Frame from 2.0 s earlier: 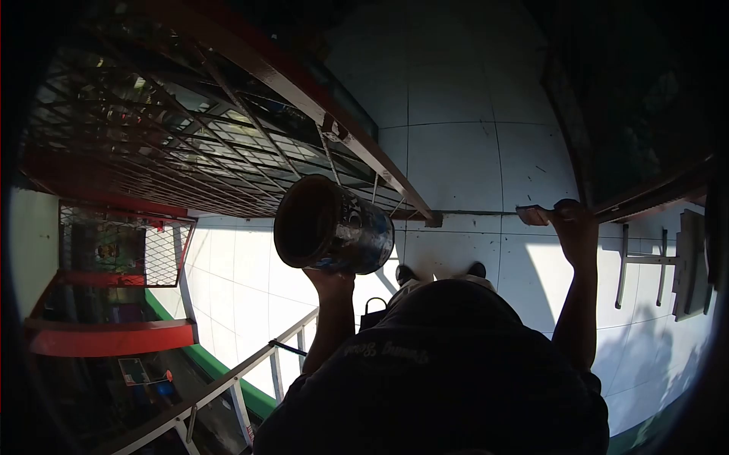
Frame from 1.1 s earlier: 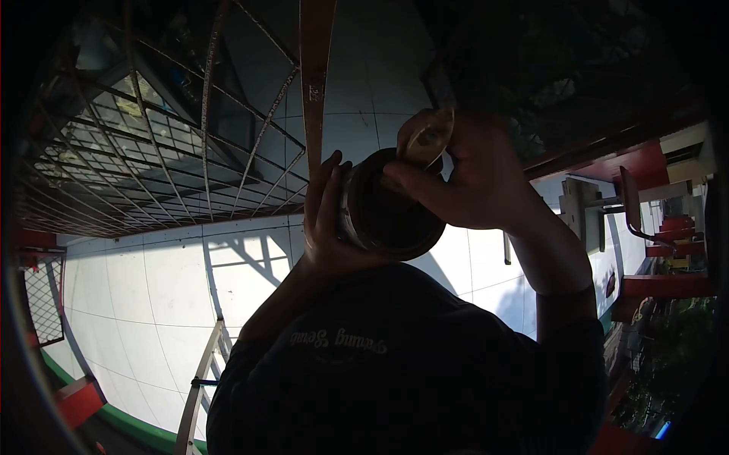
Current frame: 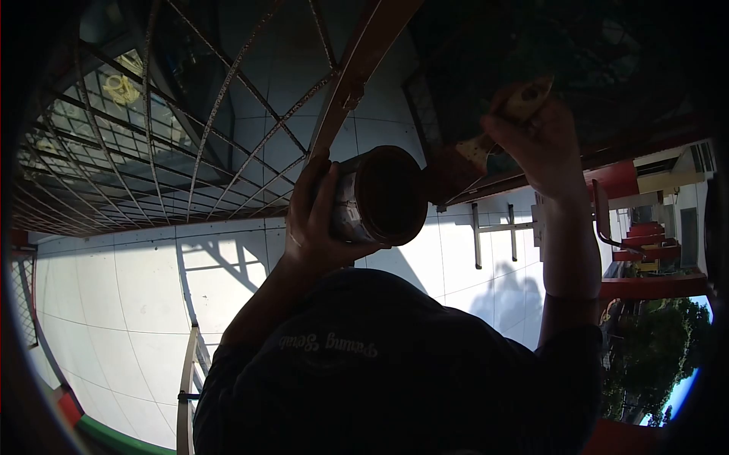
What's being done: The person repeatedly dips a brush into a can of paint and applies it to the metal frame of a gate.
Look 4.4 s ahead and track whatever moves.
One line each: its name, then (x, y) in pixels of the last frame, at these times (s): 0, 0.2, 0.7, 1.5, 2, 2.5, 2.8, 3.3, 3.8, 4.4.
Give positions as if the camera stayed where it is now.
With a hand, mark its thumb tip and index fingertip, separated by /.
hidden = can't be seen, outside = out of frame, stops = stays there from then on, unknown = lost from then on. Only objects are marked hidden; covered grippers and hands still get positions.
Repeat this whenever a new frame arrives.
open can of brown paint: (378, 197) (373, 186) (382, 168) (358, 210) (414, 196) (435, 245) (419, 265) (425, 256) (436, 230) (432, 226)
wooden-handled paintbrush: (487, 142) (496, 136) (491, 100) hidden hidden hidden hidden hidden (556, 16) outside
left hand: (389, 239)/(335, 161) (388, 232)/(327, 153) (420, 207)/(342, 150) (414, 219)/(320, 242) (451, 185)/(386, 225) (469, 219)/(410, 282) (456, 243)/(395, 302) (461, 232)/(403, 294) (472, 208)/(411, 265) (469, 203)/(409, 262)
right hand: (487, 123)/(490, 105) (510, 109)/(509, 97) (511, 97)/(505, 93) unknown

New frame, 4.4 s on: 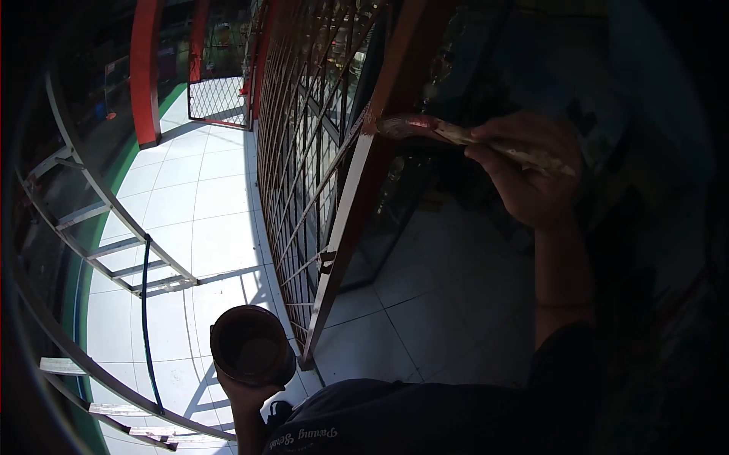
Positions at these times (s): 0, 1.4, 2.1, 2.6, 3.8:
open can of brown paint: (252, 347) (267, 348) (267, 350) (330, 342) (322, 339)
wooden-handled paintbrush: (465, 136) (509, 28) (393, 279) (369, 316) (397, 293)
left hand: (285, 388)/(223, 333) (297, 389)/(235, 329) (299, 390)/(235, 331) (348, 374)/(285, 322) (341, 367)/(283, 324)
right hand: (486, 140)/(498, 126) (517, 34)/(522, 17) (399, 296)/(401, 293) (372, 312)/(377, 302) (400, 272)/(403, 267)

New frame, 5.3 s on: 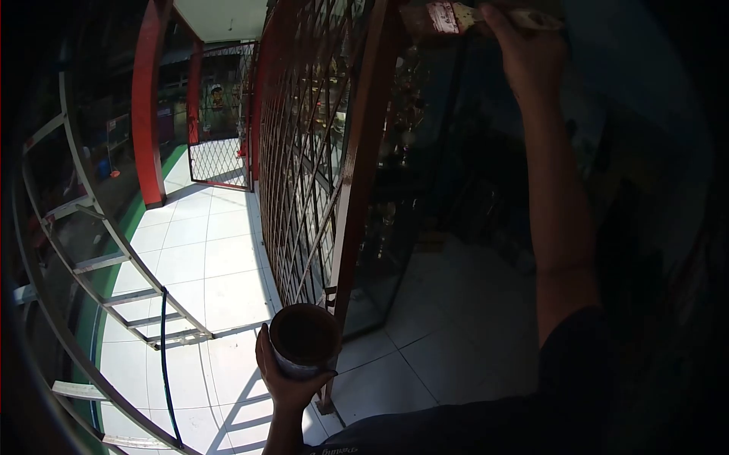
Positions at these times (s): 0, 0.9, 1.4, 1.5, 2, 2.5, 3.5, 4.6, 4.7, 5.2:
open can of brown paint: (304, 340) (282, 351) (267, 350) (265, 353) (259, 354) (253, 362) (259, 366) (298, 374) (318, 375) (374, 363)
wooden-handled paintbrush: (473, 18) (409, 124) (400, 163) (376, 242) (401, 225) (398, 214) (363, 313) (416, 345) (425, 337) (395, 337)
left hand: (335, 375)/(261, 330) (314, 384)/(241, 344) (302, 382)/(230, 345) (299, 384)/(228, 346) (292, 386)/(223, 350) (288, 392)/(219, 359) (294, 399)/(225, 362) (332, 406)/(271, 368) (351, 405)/(287, 368) (390, 389)/(341, 348)
right hand: (479, 17)/(483, 13) (408, 148)/(413, 133) (405, 188)/(403, 177) (387, 262)/(383, 257) (397, 253)/(398, 245) (392, 238)/(394, 230) (369, 328)/(368, 323) (416, 345)/(420, 338) (430, 334)/(433, 329) (393, 338)/(394, 330)

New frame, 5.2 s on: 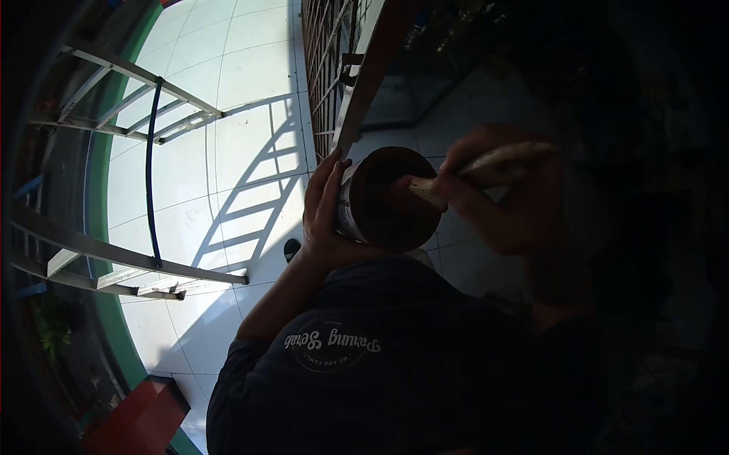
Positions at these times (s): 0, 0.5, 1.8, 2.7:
open can of brown paint: (387, 199) (327, 181) (246, 176) (208, 196)
wooden-handled paintbrush: (444, 188) (375, 132) outside (396, 108)
left hand: (396, 245)/(339, 161) (342, 227)/(282, 143) (280, 228)/(195, 165) (245, 243)/(167, 188)
right hand: (439, 186)/(448, 175) (389, 113)/(396, 95) (555, 13)/(588, 5) (396, 138)/(393, 141)

